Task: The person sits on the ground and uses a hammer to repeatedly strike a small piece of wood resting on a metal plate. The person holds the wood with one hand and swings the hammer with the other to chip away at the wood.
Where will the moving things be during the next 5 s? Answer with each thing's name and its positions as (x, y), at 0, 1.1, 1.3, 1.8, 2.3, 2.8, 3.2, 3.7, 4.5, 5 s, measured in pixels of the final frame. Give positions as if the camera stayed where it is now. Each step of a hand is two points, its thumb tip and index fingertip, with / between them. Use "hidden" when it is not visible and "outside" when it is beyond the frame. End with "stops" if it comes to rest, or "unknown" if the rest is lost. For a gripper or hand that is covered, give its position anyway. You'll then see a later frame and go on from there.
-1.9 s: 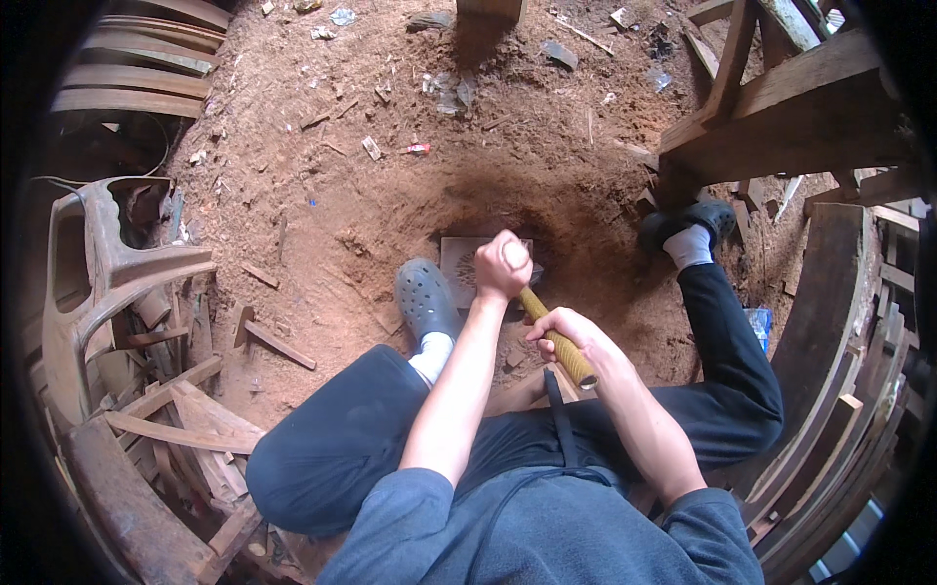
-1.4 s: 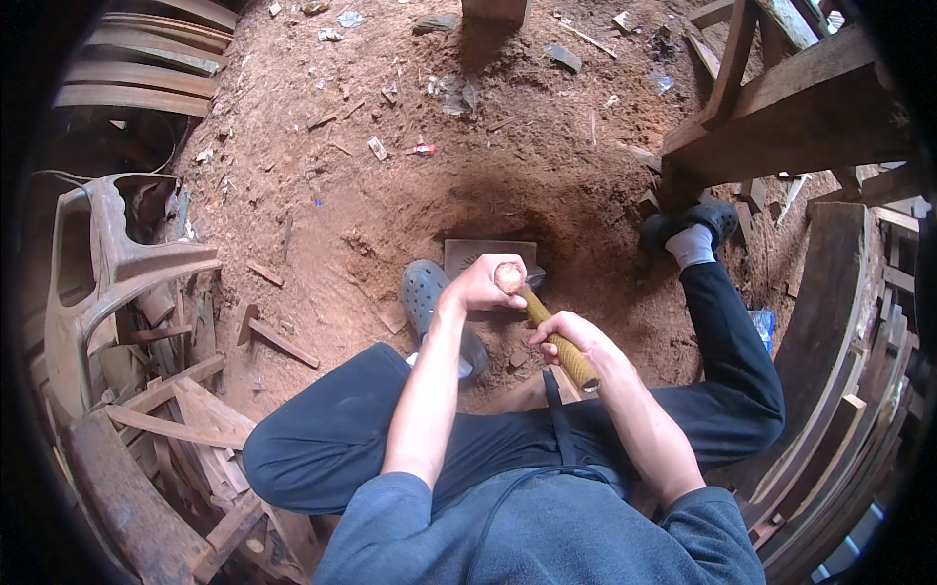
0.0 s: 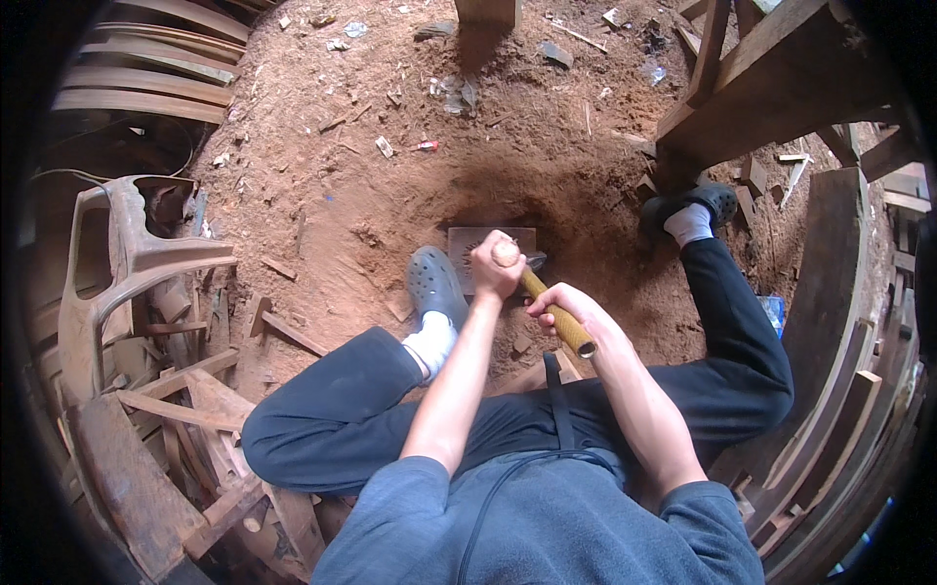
yellow-handled hammer: (546, 300) (552, 303) (548, 301) (541, 306) (548, 305) (551, 306) (550, 308) (550, 309) (524, 320) (528, 313)
wooden-handled chisel: (502, 257) (522, 261) (489, 251) (487, 254) (463, 236) (451, 255) (456, 258) (475, 257) (461, 249) (456, 252)
left hand: (528, 258)/(514, 249) (544, 261)/(529, 248) (524, 248)/(505, 243) (518, 251)/(500, 247) (497, 225)/(479, 224) (478, 250)/(461, 245) (484, 257)/(467, 251) (503, 259)/(487, 250) (490, 251)/(473, 240) (484, 251)/(468, 245)
right hand: (533, 311)/(532, 306) (540, 308)/(539, 305) (541, 310)/(536, 306) (535, 319)/(532, 320) (541, 325)/(540, 314) (544, 322)/(546, 318) (542, 321)/(545, 318) (541, 324)/(540, 322) (521, 339)/(534, 322) (516, 334)/(530, 330)

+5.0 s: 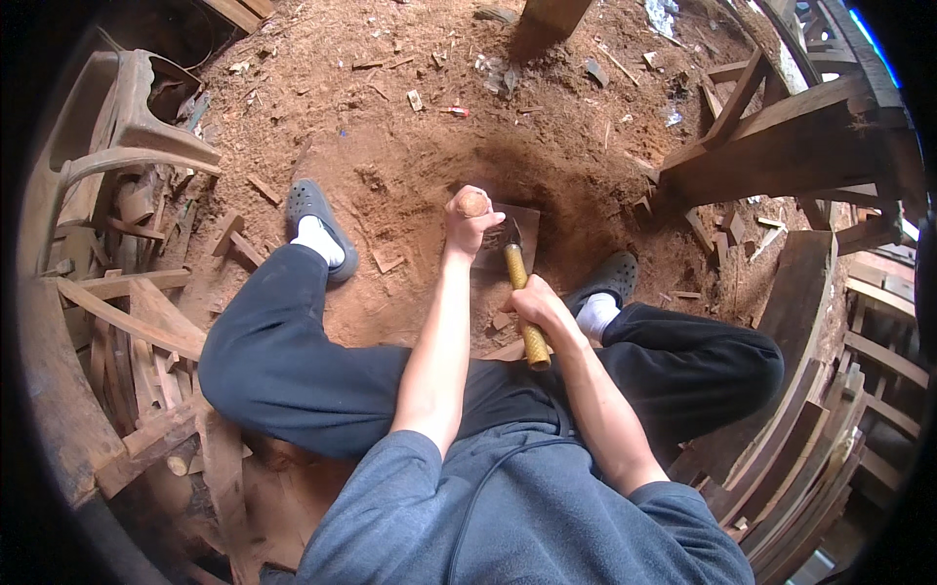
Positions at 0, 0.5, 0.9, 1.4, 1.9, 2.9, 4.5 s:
yellow-handled hammer: (521, 287) (529, 294) (526, 300) (528, 298) (586, 251) (545, 259) (527, 271)
wooden-handled chisel: (473, 209) (498, 224) (495, 223) (493, 218) (501, 220) (496, 217) (520, 212)
left hand: (500, 215)/(487, 205) (514, 235)/(511, 219) (515, 237)/(508, 219) (519, 229)/(505, 216) (529, 226)/(510, 212) (518, 224)/(506, 205) (520, 216)/(519, 205)
right hand: (507, 305)/(519, 305) (519, 313)/(533, 292) (510, 319)/(513, 320) (518, 320)/(525, 322) (569, 325)/(582, 302) (550, 317)/(555, 305) (563, 312)/(564, 301)

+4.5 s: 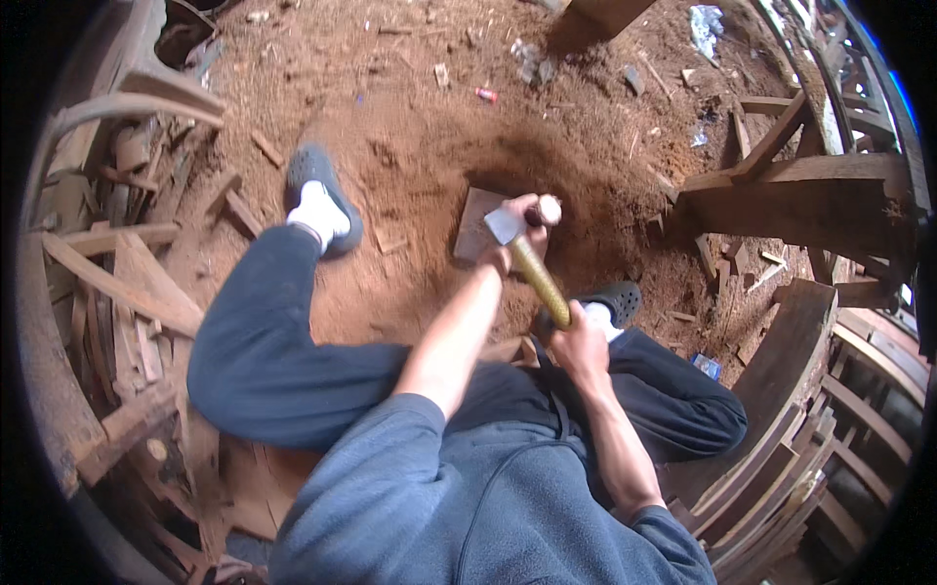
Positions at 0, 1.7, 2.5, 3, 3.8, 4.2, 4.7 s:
yellow-handled hammer: (539, 278) (776, 370) (586, 275) (544, 295) (544, 303) (541, 299) (541, 296)
wooden-handled chisel: (539, 214) (526, 222) (530, 212) (540, 207) (554, 211) (538, 213) (521, 201)
left hand: (538, 217)/(538, 205) (536, 228)/(533, 214) (546, 232)/(537, 205) (570, 215)/(550, 194) (562, 200)/(559, 200) (551, 208)/(546, 202) (546, 218)/(537, 204)
right hand: (570, 326)/(571, 315) (658, 323)/(673, 316) (561, 329)/(572, 323) (528, 324)/(536, 322) (525, 329)/(533, 327) stops

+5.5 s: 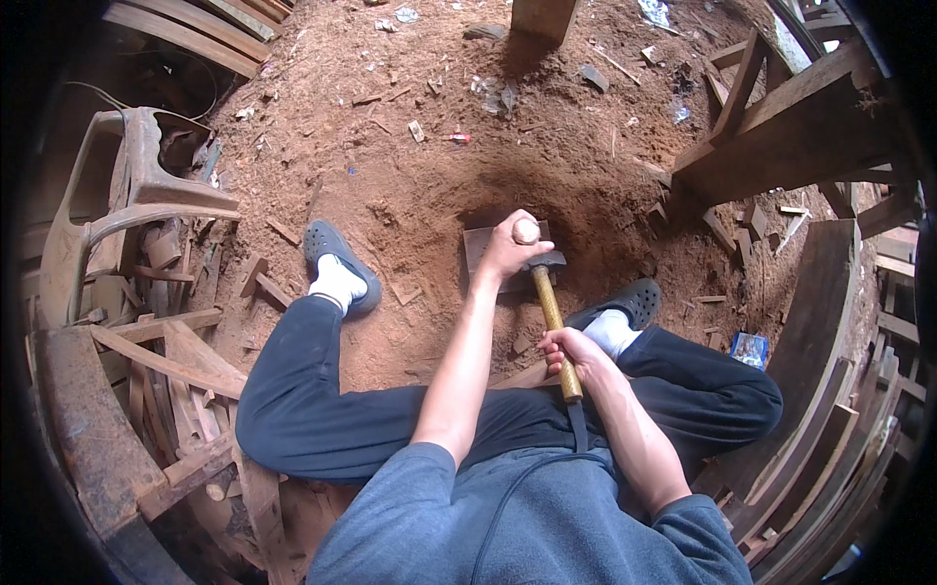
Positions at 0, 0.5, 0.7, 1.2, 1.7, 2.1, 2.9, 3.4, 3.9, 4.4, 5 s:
wooden-handled chisel: (523, 235) (470, 210) (344, 265) (223, 341) (147, 299) (145, 178) hidden hidden hidden hidden hidden
left hand: (553, 246)/(536, 232) (520, 207)/(496, 195) (434, 260)/(394, 150) (396, 390)/(500, 299) (274, 343)/(279, 189) (258, 324)/(264, 185) (361, 277)/(356, 262) (356, 285)/(337, 263) (358, 287)/(347, 264) (379, 288)/(381, 239) unknown

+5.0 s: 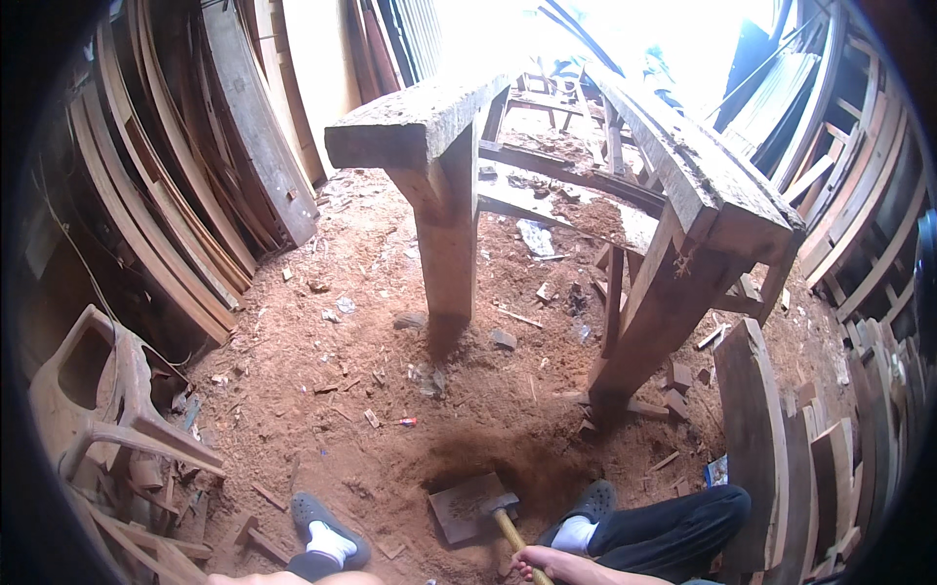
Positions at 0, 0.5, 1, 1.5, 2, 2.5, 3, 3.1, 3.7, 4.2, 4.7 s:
wooden-handled chisel: hidden hidden (363, 582) (290, 518) (286, 537) (238, 536) (183, 495) (171, 485) (123, 531) hidden hidden

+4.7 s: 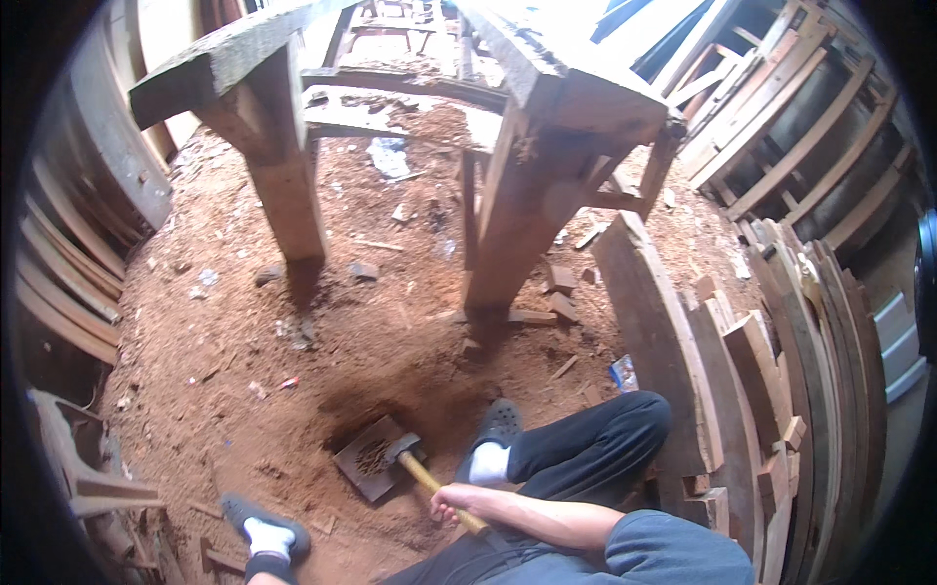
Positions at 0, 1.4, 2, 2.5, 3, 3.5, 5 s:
wooden-handled chisel: hidden (335, 462) (313, 464) (342, 462) (338, 460) (339, 459) (343, 454)
left hand: (271, 509)/(258, 494) (351, 446)/(336, 448) (327, 452)/(313, 455) (362, 449)/(347, 448) (360, 448)/(344, 449) (359, 446)/(343, 448) (364, 440)/(350, 441)

